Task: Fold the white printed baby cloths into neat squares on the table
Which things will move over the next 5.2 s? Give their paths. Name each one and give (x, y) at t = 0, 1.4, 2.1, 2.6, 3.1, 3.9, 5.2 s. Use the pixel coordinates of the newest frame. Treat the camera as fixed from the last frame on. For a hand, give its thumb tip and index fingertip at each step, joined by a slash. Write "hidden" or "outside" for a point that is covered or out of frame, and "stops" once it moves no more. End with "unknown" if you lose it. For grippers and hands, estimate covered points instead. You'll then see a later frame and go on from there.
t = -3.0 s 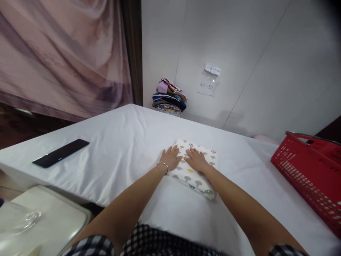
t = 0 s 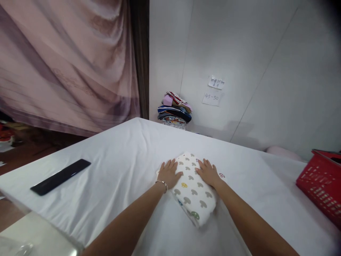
folded white printed baby cloth: (191, 185) (193, 182) (197, 198) (201, 195) (201, 195) (201, 195) (198, 195)
left hand: (182, 172)/(178, 163) (192, 223)/(196, 199) (182, 235)/(201, 227) (184, 233)/(199, 225) (191, 243)/(198, 224) (179, 196)/(178, 189) (176, 166)/(172, 163)
right hand: (196, 170)/(198, 162) (216, 174)/(218, 172) (213, 199)/(212, 182) (200, 202)/(201, 188) (201, 202)/(201, 189) (196, 200)/(196, 187) (203, 172)/(205, 162)

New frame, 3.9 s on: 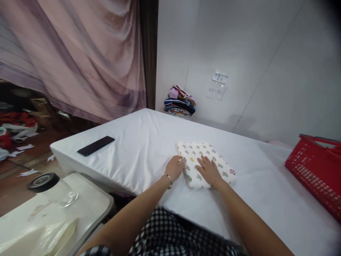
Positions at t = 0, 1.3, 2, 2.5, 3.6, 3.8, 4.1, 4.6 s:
folded white printed baby cloth: (202, 164) (199, 164) (203, 163) (203, 163) (200, 170) stops
left hand: (184, 162)/(183, 158) (181, 144)/(178, 143) (183, 143)/(179, 143) (185, 164)/(183, 167) (180, 168)/(178, 164) (193, 170)/(189, 158) (191, 175)/(189, 163) (192, 176)/(190, 163)
right hand: (197, 166)/(197, 159) (204, 149)/(206, 142) (194, 160)/(194, 153) (193, 161)/(194, 154) (215, 171)/(219, 163) (202, 156)/(204, 147) (201, 153)/(204, 147) (183, 148)/(184, 140)

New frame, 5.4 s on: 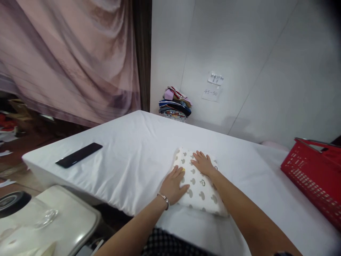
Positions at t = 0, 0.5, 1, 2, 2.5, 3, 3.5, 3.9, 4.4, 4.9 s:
folded white printed baby cloth: (197, 181) (198, 180) (193, 176) (183, 165) stops
left hand: (188, 186)/(185, 171) (180, 172)/(174, 163) (175, 158)/(173, 151) (169, 157)/(167, 152) (193, 196)/(193, 177) (191, 191)/(193, 177) (194, 195)/(193, 177) (196, 197)/(193, 178) (178, 157)/(174, 150) (177, 158)/(173, 150)
right hand: (194, 161)/(194, 154) (213, 166)/(220, 161) (209, 162)/(210, 159) (196, 160)/(195, 155) (216, 166)/(217, 162) (209, 159)/(209, 161) (209, 159)/(209, 157) (197, 158)/(197, 152) (193, 163)/(194, 158) (176, 149)/(179, 142)

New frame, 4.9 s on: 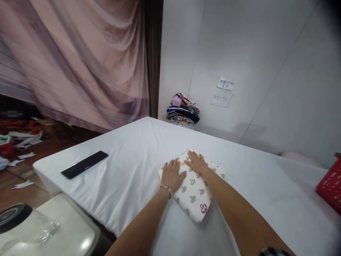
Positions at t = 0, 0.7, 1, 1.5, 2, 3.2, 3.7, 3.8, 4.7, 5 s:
folded white printed baby cloth: (192, 182) (192, 182) (192, 182) (204, 180) (210, 181) stops
left hand: (185, 172)/(181, 162) (185, 172)/(182, 162) (185, 172)/(182, 162) (181, 166)/(182, 161) (187, 174)/(186, 168) (196, 204)/(200, 185) (190, 194)/(197, 186) (188, 197)/(197, 187) (206, 190)/(201, 176) (205, 190)/(201, 176)
right hand: (184, 160)/(187, 152) (194, 164)/(195, 157) (204, 160)/(208, 160) (219, 167)/(226, 175) (233, 183)/(236, 195) (212, 184)/(213, 173) (212, 183)/(213, 173) (212, 184)/(213, 173) (209, 181)/(210, 171) (212, 169)/(215, 161)

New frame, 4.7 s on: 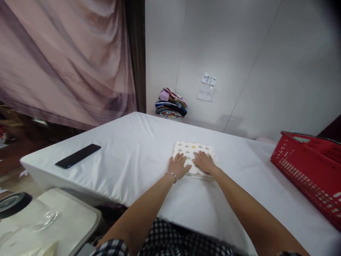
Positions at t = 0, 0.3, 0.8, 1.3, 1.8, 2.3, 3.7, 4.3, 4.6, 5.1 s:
left hand: (191, 166)/(187, 157) (190, 166)/(187, 157) (190, 154)/(186, 149) (187, 155)/(183, 148) (187, 155)/(183, 148) (180, 161)/(177, 154) (189, 170)/(193, 172) (193, 172)/(195, 173) stops
right hand: (193, 160)/(194, 153) (196, 151)/(198, 146) (202, 153)/(205, 148) (191, 150)/(194, 145) (197, 157)/(198, 152) (212, 162)/(216, 157) (207, 174)/(204, 169) (209, 175)/(205, 172) (207, 175)/(203, 171) (204, 175)/(200, 170)

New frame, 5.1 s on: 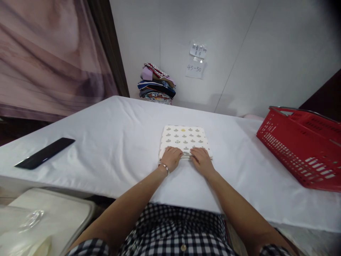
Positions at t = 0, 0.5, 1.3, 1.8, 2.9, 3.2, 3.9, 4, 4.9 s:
right hand: (193, 157)/(189, 153) (195, 155)/(189, 152) (193, 156)/(189, 152) (195, 155)/(190, 152) (208, 156)/(199, 149) (193, 158)/(187, 151) (194, 155)/(188, 150) stops

